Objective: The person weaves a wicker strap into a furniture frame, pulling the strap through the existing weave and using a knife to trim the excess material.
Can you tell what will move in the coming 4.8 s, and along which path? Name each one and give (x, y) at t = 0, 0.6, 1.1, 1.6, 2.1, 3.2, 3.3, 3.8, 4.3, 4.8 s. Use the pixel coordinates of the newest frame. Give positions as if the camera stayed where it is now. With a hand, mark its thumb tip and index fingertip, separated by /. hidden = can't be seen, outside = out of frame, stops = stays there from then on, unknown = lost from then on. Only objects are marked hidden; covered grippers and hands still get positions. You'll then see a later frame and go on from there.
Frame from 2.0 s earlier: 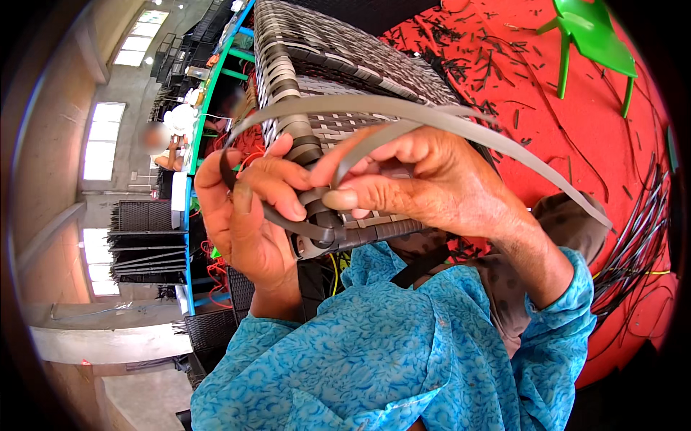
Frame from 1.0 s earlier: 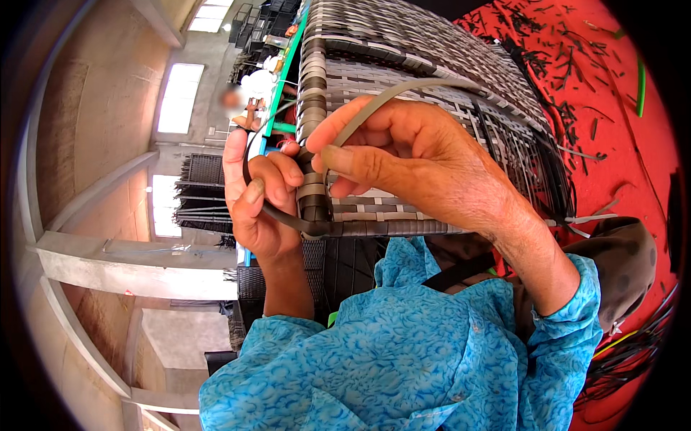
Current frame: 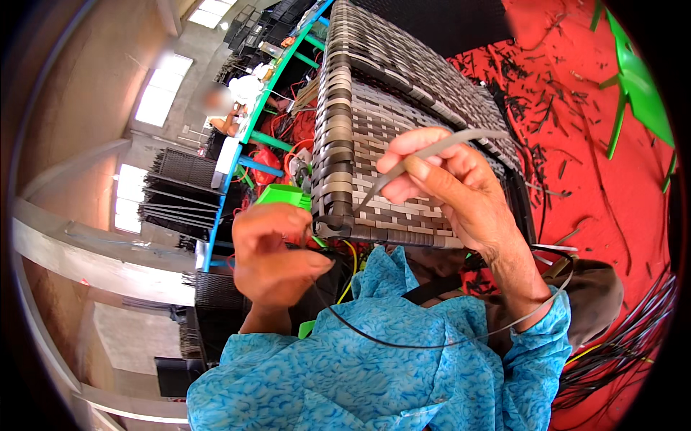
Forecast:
grey wicker strap: (437, 147) (461, 178) (478, 182) (503, 133) (396, 158) (383, 154) (383, 155) (382, 149) (399, 189) (361, 293)
woven wicker furniture frame: (405, 119) (405, 119) (405, 119) (402, 102) (413, 137) stops
left hand: (341, 264)/(320, 258) (393, 288)/(406, 289) (402, 293)/(406, 303) (354, 213)/(357, 174) (282, 201)/(314, 217) (270, 200)/(309, 215) (270, 202)/(309, 216) (273, 204)/(312, 214) (343, 239)/(317, 206) (293, 209)/(318, 198)
right hand: (415, 160)/(391, 147) (453, 172)/(432, 151) (466, 175)/(446, 151) (348, 169)/(325, 146) (366, 304)/(330, 286) (365, 265)/(366, 245) (363, 261)/(360, 241) (373, 245)/(341, 222) (374, 250)/(340, 212) (374, 229)/(361, 199)

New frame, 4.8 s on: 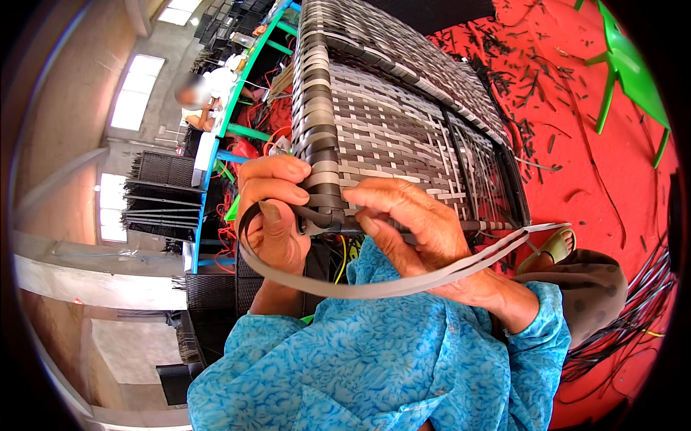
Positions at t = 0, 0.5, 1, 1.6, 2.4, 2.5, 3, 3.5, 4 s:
grey wicker strap: (356, 291) (359, 298) (349, 298) (379, 312) (371, 315) (371, 316) stops
woven wicker furniture frame: (399, 119) (405, 119) (403, 116) (420, 136) (424, 135) (420, 135) (436, 139) (392, 123) (382, 128)
steel knife: hidden hidden hidden hidden (550, 313) (555, 311) (567, 306) (595, 294) (427, 251)
left hand: (270, 215)/(299, 196) (251, 216)/(287, 210) (285, 231)/(296, 206) (337, 211)/(345, 171) (350, 140)/(352, 133) (337, 134)/(337, 129) (302, 185)/(318, 157) (322, 164)/(329, 154) (310, 167)/(329, 160)
right hand: (368, 226)/(350, 194) (363, 233)/(347, 201) (366, 231)/(351, 200) (379, 258)/(368, 229) (539, 325)/(540, 324) (552, 319)/(555, 320) (537, 320)/(535, 318) (592, 312)/(603, 280) (472, 279)/(453, 237)

